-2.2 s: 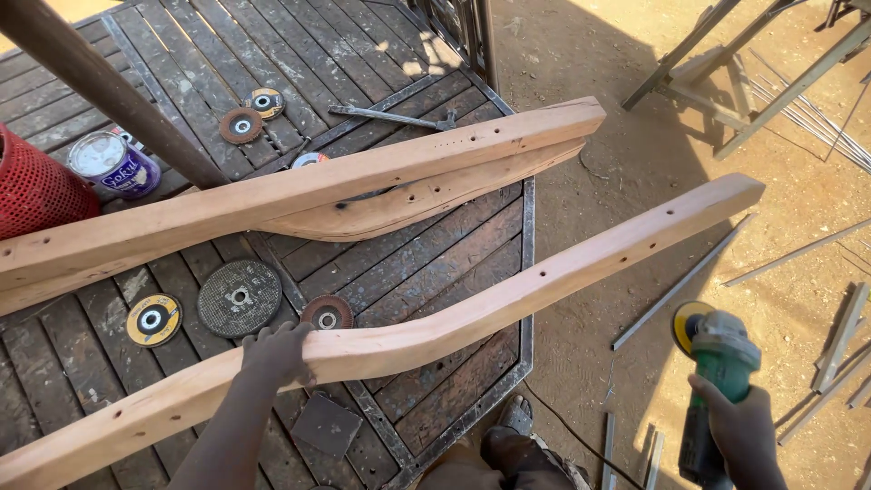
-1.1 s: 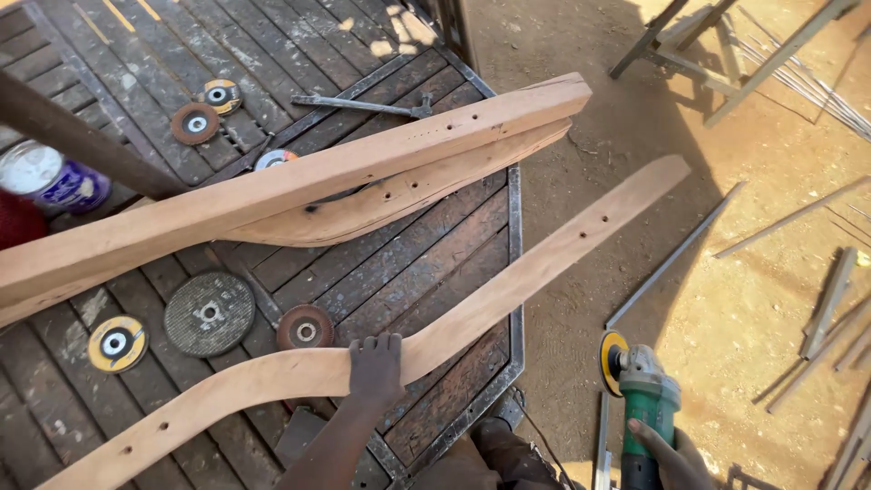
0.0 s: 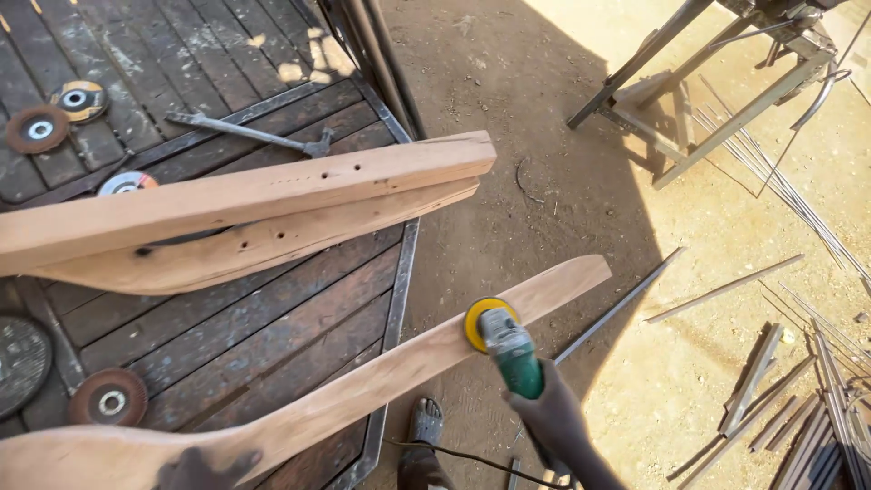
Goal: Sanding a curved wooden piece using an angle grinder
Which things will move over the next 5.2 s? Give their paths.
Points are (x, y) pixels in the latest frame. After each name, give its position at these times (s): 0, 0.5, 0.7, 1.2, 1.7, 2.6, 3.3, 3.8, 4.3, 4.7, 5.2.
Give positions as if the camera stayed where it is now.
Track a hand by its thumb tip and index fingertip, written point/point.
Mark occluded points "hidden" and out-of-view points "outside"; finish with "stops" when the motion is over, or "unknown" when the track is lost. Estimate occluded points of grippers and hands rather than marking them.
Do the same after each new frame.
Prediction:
curved wooden piece: (272, 438) (381, 377) (419, 356) (437, 347) (435, 361) (349, 403) (310, 427) (206, 468) (164, 466) (128, 467) (140, 470)
green angle grinder with yellow disc: (514, 357) (599, 315) (535, 367) (635, 309) (566, 334) (460, 390) (515, 361) (550, 382) (443, 431) (369, 466) (387, 421)
right hand: (503, 395)/(527, 372) (586, 341)/(610, 334) (541, 399)/(558, 363) (619, 323)/(642, 324) (567, 364)/(582, 336) (473, 429)/(486, 385) (506, 400)/(529, 375) (535, 416)/(562, 391) (433, 477)/(465, 442) outside/(397, 470) (368, 474)/(404, 443)

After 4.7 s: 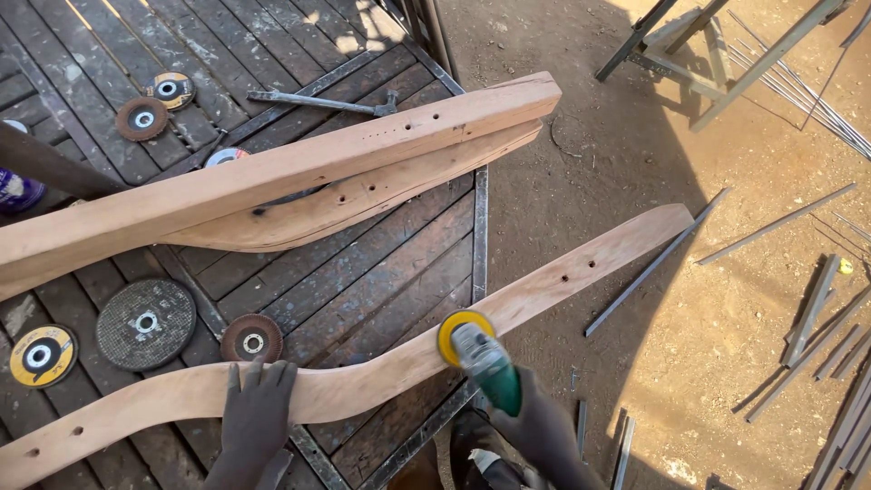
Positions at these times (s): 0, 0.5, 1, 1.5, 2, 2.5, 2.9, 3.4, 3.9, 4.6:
curved wooden piece: (279, 392) (290, 393) (352, 379) (324, 390) (332, 385) (341, 385) (336, 380) (333, 382) (341, 390) (248, 432)
green angle grinder with yellow disc: (491, 372) (496, 338) (490, 354) (466, 385) (540, 352) (326, 480) (293, 476) (306, 442) (283, 448) outside
left hand: (284, 412)/(291, 366) (313, 415)/(292, 363) (269, 389)/(256, 345) (307, 412)/(304, 363) (218, 475)/(190, 425) outside/(118, 471) outside outside outside outside
right hand: (492, 409)/(516, 374) (488, 382)/(513, 356) (496, 378)/(524, 348) (462, 425)/(487, 393) (526, 388)/(554, 373) outside/(354, 481) outside outside/(320, 466) outside/(304, 472) outside

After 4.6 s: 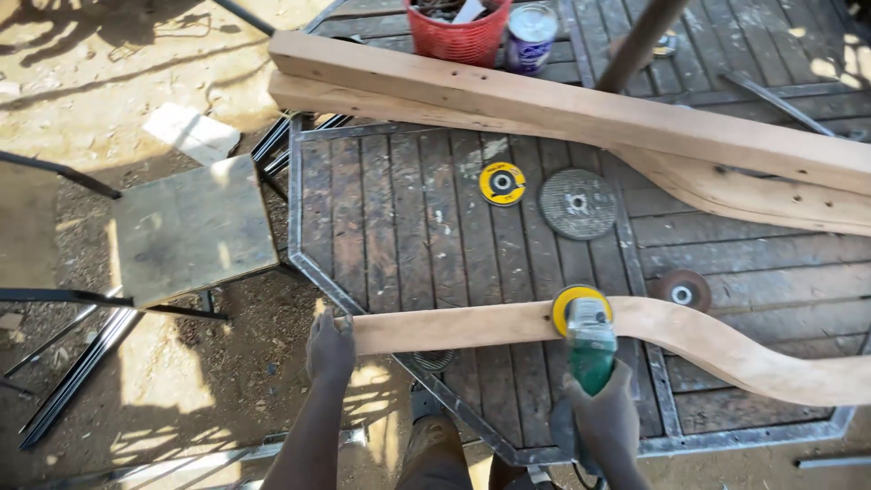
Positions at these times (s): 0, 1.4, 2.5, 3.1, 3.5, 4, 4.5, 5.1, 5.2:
curved wooden piece: (687, 333) (621, 319) (599, 326) (665, 334) (693, 335) (704, 337) (711, 346) (715, 340) (703, 342)
green angle grinder with yellow disc: (591, 351) (403, 347) (392, 373) (560, 381) (548, 368) (572, 341) outside outside outside
left hand: (348, 320)/(331, 314) (277, 332)/(340, 331) (261, 335)/(333, 331) (289, 316)/(334, 332) (325, 319)/(341, 334) (335, 329)/(342, 343) (463, 364)/(455, 305) (498, 345)/(480, 336) (494, 342)/(474, 327)
right hand: (567, 381)/(606, 373) (393, 385)/(422, 352) (372, 411)/(412, 378) (532, 414)/(575, 404) (520, 407)/(555, 389) (557, 379)/(587, 363) (859, 464)/outside outside outside

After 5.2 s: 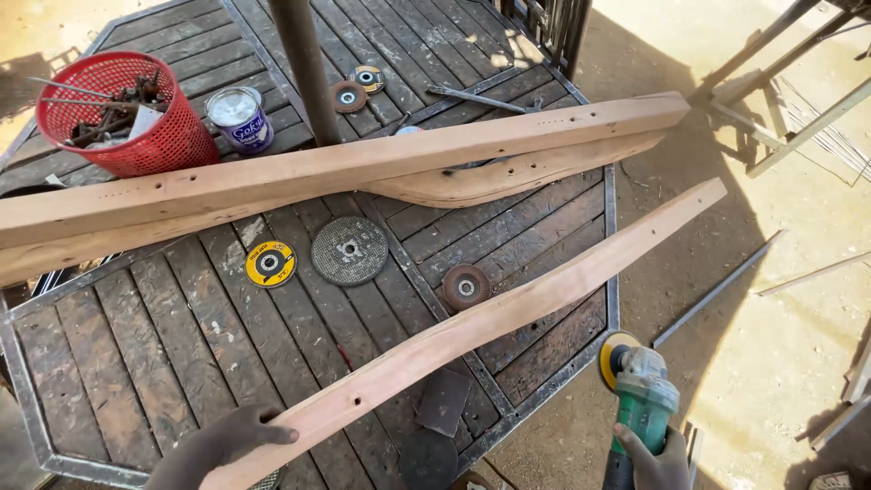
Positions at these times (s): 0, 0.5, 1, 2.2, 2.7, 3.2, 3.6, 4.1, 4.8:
curved wooden piece: (487, 321) (485, 324) (483, 325) (503, 306) (492, 315) (494, 302) (461, 321) (408, 344) (388, 354)
green angle grinder with yellow disc: (641, 406) (518, 391) (588, 320) (633, 357) (632, 361) (493, 375) (319, 468) outside outside
left hand: (296, 430)/(288, 418) (314, 464)/(295, 397) (310, 454)/(299, 396) (308, 434)/(298, 396) (312, 429)/(312, 407) (136, 477)/(122, 473) outside/(121, 483) outside outside
right hand: (620, 426)/(640, 428) (513, 431)/(543, 396) (570, 346)/(604, 332) (624, 359)/(629, 354) (616, 377)/(626, 363) (481, 409)/(514, 381) outside/(343, 471) outside outside

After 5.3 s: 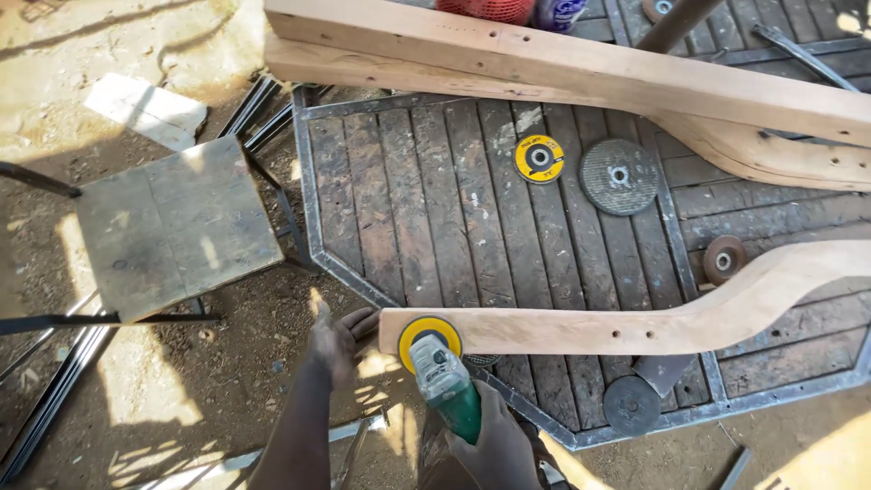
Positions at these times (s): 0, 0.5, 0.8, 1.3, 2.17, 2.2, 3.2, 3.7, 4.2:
curved wooden piece: (746, 297) (757, 300) (763, 302) (774, 299) (755, 297) (752, 297) (748, 293) (759, 292) (754, 301)
green angle grinder with yellow disc: (449, 388) (653, 395) (521, 380) (769, 382) (845, 337) (860, 339) (783, 377) outside outside
left hand: (319, 300)/(373, 308) (380, 310)/(386, 316) (378, 306)/(381, 316) (502, 334)/(463, 326) (519, 334)/(481, 321) (518, 335)/(479, 321) (511, 337)/(484, 332) (569, 336)/(530, 329) (694, 348)/(705, 302)
right hand: (450, 433)/(479, 385) (619, 423)/(654, 416) (522, 429)/(550, 385) (746, 407)/(778, 397) (826, 373)/(850, 361) (839, 367)/(864, 361) (786, 423)/(803, 389) (868, 385)/outside (857, 481)/(859, 487)

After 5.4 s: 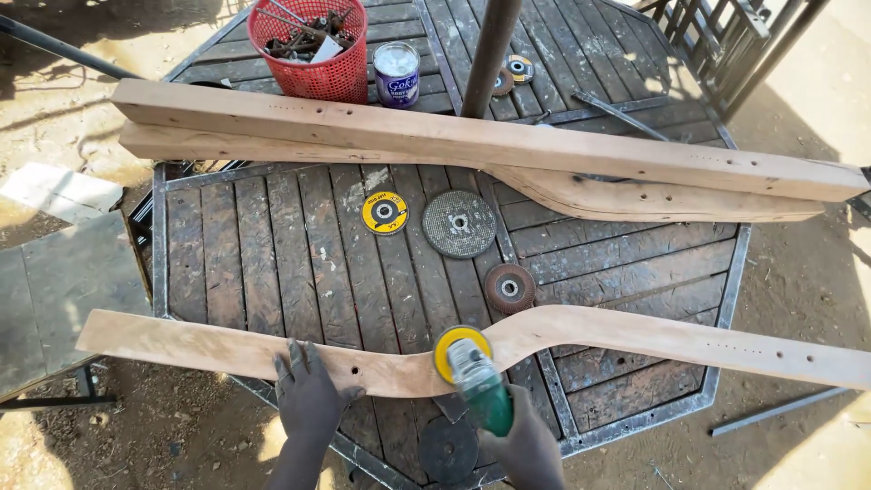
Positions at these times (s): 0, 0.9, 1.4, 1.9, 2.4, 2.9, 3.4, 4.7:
curved wooden piece: (490, 347) (489, 346) (480, 348) (470, 349) (481, 352) (507, 340) (511, 335) (517, 333)
green angle grinder with yellow disc: (480, 387) (486, 380) (697, 367) (548, 368) (663, 367) (851, 396) (624, 370) (762, 383)
left hand: (364, 388)/(304, 341) (368, 387)/(301, 346) (369, 382)/(307, 349) (371, 379)/(323, 350) (435, 374)/(413, 343) (527, 357)/(505, 311) (513, 353)/(497, 316) (575, 358)/(550, 311)
right hand: (480, 435)/(506, 394) (494, 425)/(512, 382) (673, 389)/(700, 393) (542, 413)/(566, 385) (653, 397)/(675, 387) (825, 399)/(852, 419) (630, 413)/(650, 385) (758, 420)/(779, 403)

